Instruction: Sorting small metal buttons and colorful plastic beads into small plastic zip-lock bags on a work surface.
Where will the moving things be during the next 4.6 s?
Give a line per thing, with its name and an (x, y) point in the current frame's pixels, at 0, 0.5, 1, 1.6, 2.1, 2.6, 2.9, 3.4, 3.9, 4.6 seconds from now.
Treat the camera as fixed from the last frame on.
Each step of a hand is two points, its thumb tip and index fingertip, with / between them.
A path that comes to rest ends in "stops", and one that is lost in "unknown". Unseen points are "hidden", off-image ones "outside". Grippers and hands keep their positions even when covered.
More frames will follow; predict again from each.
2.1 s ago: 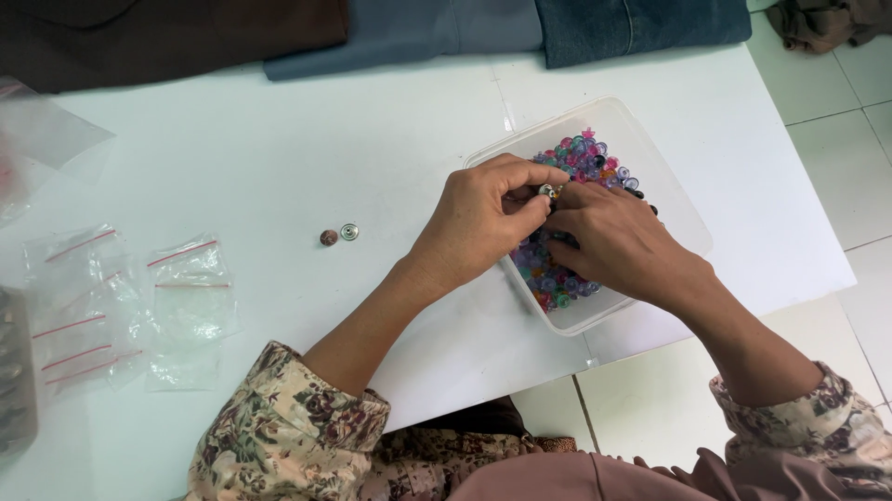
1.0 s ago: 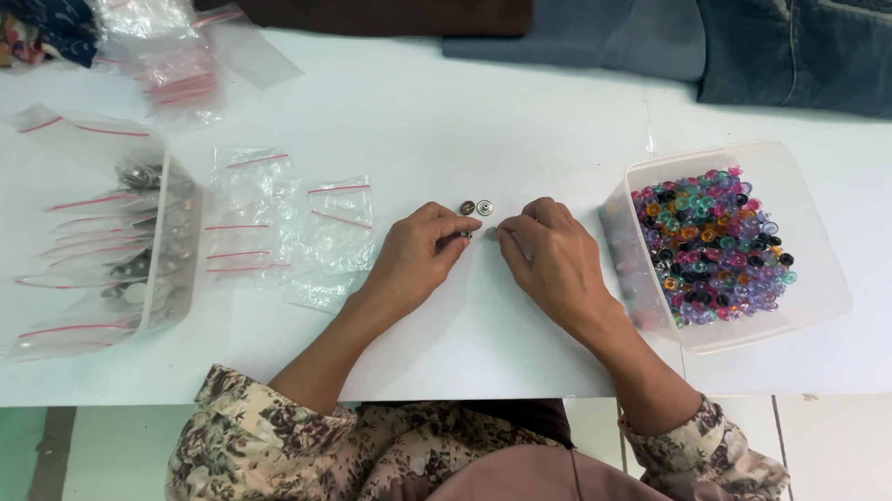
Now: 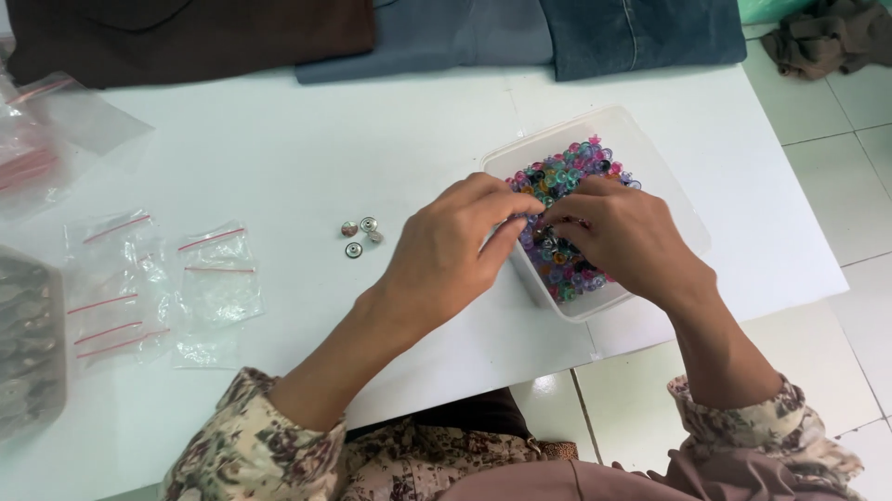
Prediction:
metal button: hidden (567, 201) hidden hidden hidden (383, 284) (355, 300) (362, 286) stops
metal button: hidden hidden hidden hidden hidden (502, 315) (378, 300) (378, 283) (383, 281) (390, 277)
left hand: (518, 221)/(537, 205) (568, 212)/(568, 184) (552, 205)/(555, 193) (542, 213)/(550, 201) (544, 220)/(552, 210) (374, 297)/(379, 278) (343, 313)/(342, 300) (346, 281)/(340, 273) (491, 248)/(496, 235) (579, 223)/(582, 214)
right hand: (565, 230)/(559, 218) (582, 203)/(581, 194) (586, 263)/(574, 258) (586, 224)/(579, 223) (580, 232)/(575, 220) (511, 324)/(505, 307) (389, 292)/(385, 289) (401, 285)/(391, 273) (563, 301)/(545, 286) (568, 263)/(576, 258)

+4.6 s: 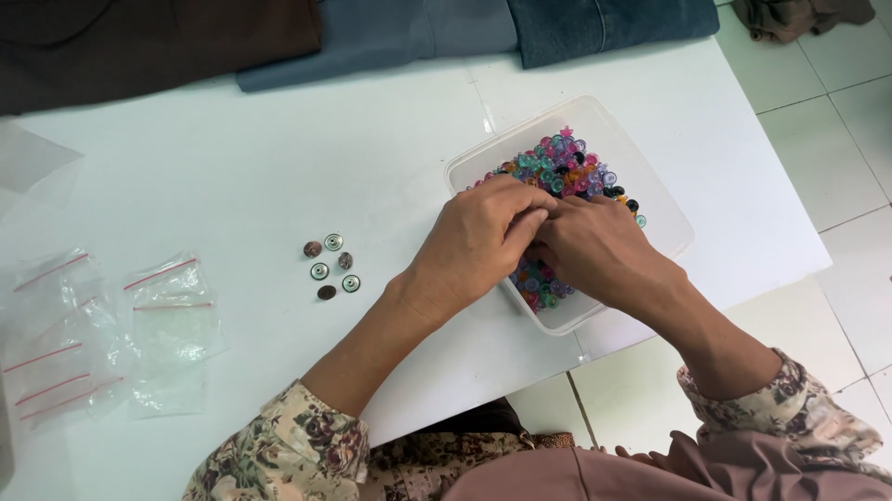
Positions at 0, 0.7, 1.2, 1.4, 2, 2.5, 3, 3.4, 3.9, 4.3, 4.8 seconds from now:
metal button: hidden (544, 207) (534, 196) (537, 197) (535, 202) (535, 207) (534, 207) (533, 209) (531, 211) (531, 211) (509, 222)
left hand: (544, 213)/(548, 203) (540, 212)/(539, 195) (533, 212)/(538, 187) (535, 212)/(540, 190) (530, 215)/(535, 195) (533, 219)/(532, 205) (531, 223)/(532, 205) (530, 223)/(531, 208) (527, 223)/(528, 208) (528, 223)/(528, 208) (507, 242)/(512, 220)
right hand: (541, 251)/(550, 245) (556, 217)/(548, 201) (579, 266)/(563, 260) (584, 262)/(555, 259) (559, 253)/(537, 248) (563, 215)/(556, 200) (558, 238)/(563, 236) (544, 236)/(557, 233) (550, 237)/(559, 235) (544, 236)/(548, 230) (528, 218)/(524, 198)

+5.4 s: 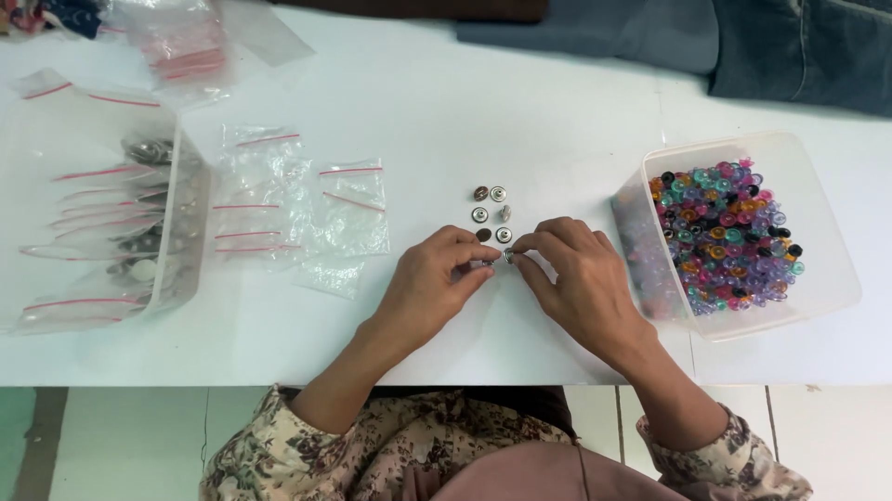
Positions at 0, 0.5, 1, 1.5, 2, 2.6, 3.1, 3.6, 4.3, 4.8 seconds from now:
left hand: (489, 276)/(495, 256) (505, 249)/(521, 232) (724, 225)/(750, 211) (704, 209)/(723, 198) (695, 212)/(715, 201) (694, 211)/(714, 202) (695, 213)/(717, 201) (696, 213)/(714, 204) (700, 213)/(719, 206) (729, 233)/(745, 201)
right hand: (521, 253)/(519, 247) (538, 281)/(531, 262) (717, 252)/(707, 254) (750, 223)/(713, 191) (739, 254)/(688, 236) (720, 257)/(713, 251) (701, 253)/(691, 245) (713, 261)/(713, 257) (697, 242)/(699, 245) (734, 227)/(729, 220)

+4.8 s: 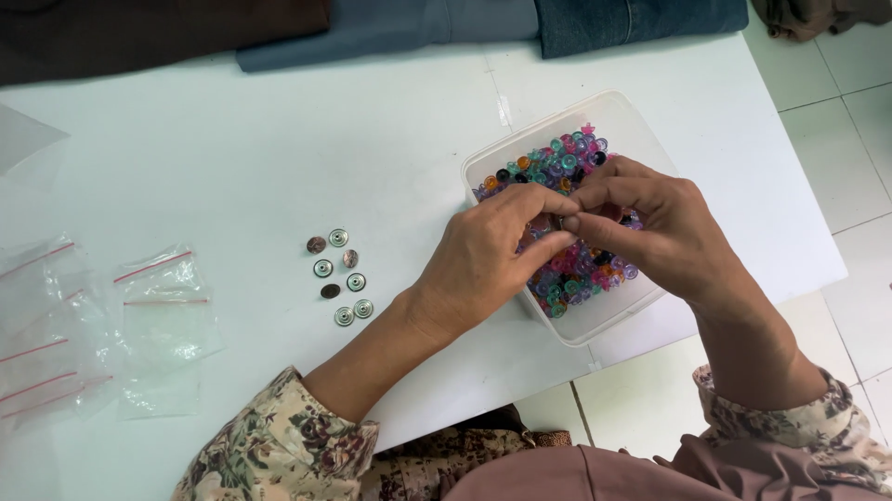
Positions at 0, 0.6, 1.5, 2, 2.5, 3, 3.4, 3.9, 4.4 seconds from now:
metal button: (557, 221) (551, 212) (548, 215) (551, 215) (551, 214) (503, 183) (346, 347) (355, 347) (362, 347)
metal button: hidden hidden hidden hidden hidden (584, 216) (412, 347) (381, 328) (388, 340)
left hand: (562, 245)/(567, 209) (557, 232)/(560, 206) (551, 234)/(559, 211) (552, 235)/(557, 211) (553, 236)/(560, 211) (470, 234)/(488, 202) (305, 396)/(322, 370) (326, 367)/(331, 335) (299, 376)/(309, 343)
right hand: (572, 230)/(567, 222) (612, 239)/(591, 234) (598, 253)/(582, 243) (600, 248)/(609, 246) (603, 256)/(600, 251) (576, 242)/(585, 219) (389, 383)/(381, 363) (366, 355)/(358, 341) (370, 359)/(363, 325)

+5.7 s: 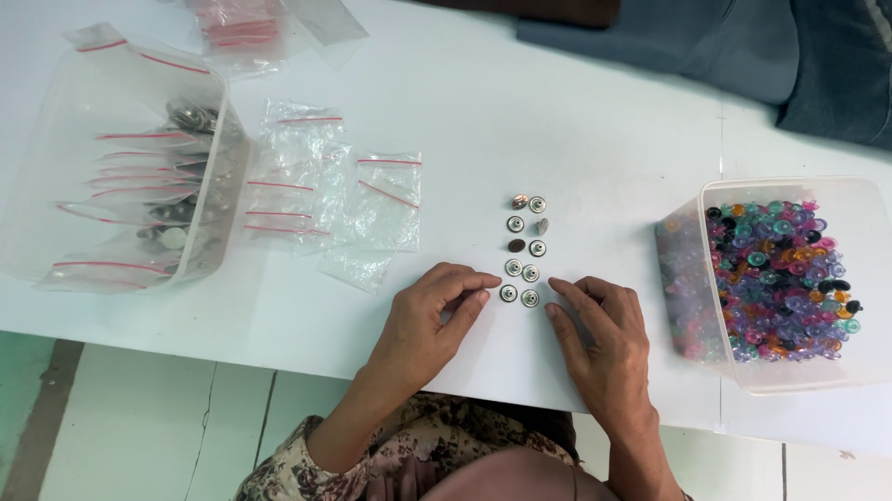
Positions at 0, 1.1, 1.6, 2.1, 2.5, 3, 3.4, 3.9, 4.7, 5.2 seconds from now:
metal button: (520, 202) (520, 202) (520, 202) (520, 202) (520, 202) (520, 202) (520, 202) (524, 217) (540, 194) (497, 193)
small clear zip-lock bag: (378, 223) (403, 242) (544, 175) (524, 182) (519, 195) (522, 195) (522, 208) (491, 158) (514, 191) (517, 192)
left hand: (483, 301)/(497, 284) (338, 310)/(347, 275) (538, 192)/(539, 183) (524, 200)/(517, 200) (545, 225)/(518, 229) (547, 242)/(538, 154) (555, 249)/(551, 169) (522, 196)/(503, 120) (535, 230)/(528, 159) (538, 231)/(533, 155)
right hand: (550, 311)/(554, 284) (429, 245)/(427, 236) (580, 193)/(584, 181) (543, 230)/(552, 196) (531, 237)/(535, 209) (546, 219)/(548, 223) (545, 227)/(545, 230) (522, 234)/(528, 215) (554, 212)/(552, 192) (572, 207)/(565, 184)

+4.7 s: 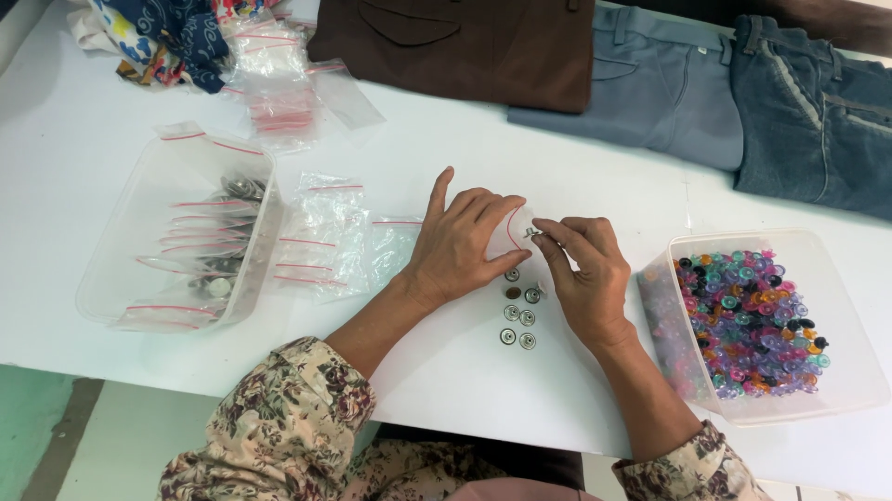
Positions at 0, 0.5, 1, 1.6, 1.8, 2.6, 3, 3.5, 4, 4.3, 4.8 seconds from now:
metal button: (531, 232) (495, 234) (473, 217) hidden hidden hidden hidden hidden hidden hidden hidden
metal button: (511, 274) (511, 274) (511, 274) (516, 272) (546, 242) hidden hidden hidden hidden hidden hidden
metal button: (513, 292) (513, 292) (513, 292) (513, 292) (513, 292) (513, 292) (513, 292) (519, 279) (549, 234) (544, 237) hidden
small clear zip-lock bag: (510, 231) (512, 230) (494, 203) (502, 220) (506, 223) (517, 234) (495, 196) (495, 204) (519, 244) (520, 243) (483, 185)
left hand: (528, 254)/(519, 200) (531, 253)/(522, 196) (518, 223)/(503, 169) (521, 238)/(512, 186) (524, 243)/(516, 189) (539, 256)/(529, 201) (513, 220)/(495, 174) (515, 228)/(498, 181) (545, 272)/(533, 214) (543, 271)/(532, 212) (501, 210)/(484, 167)
right hand: (541, 235)/(538, 220) (553, 227)/(546, 210) (536, 290)/(521, 260) (522, 279)/(514, 271) (550, 245)/(546, 237) (554, 232)/(548, 225) (524, 304)/(511, 278) (520, 286)/(516, 275) (549, 237)/(549, 222) (547, 236)/(546, 222) (522, 326)/(510, 295)

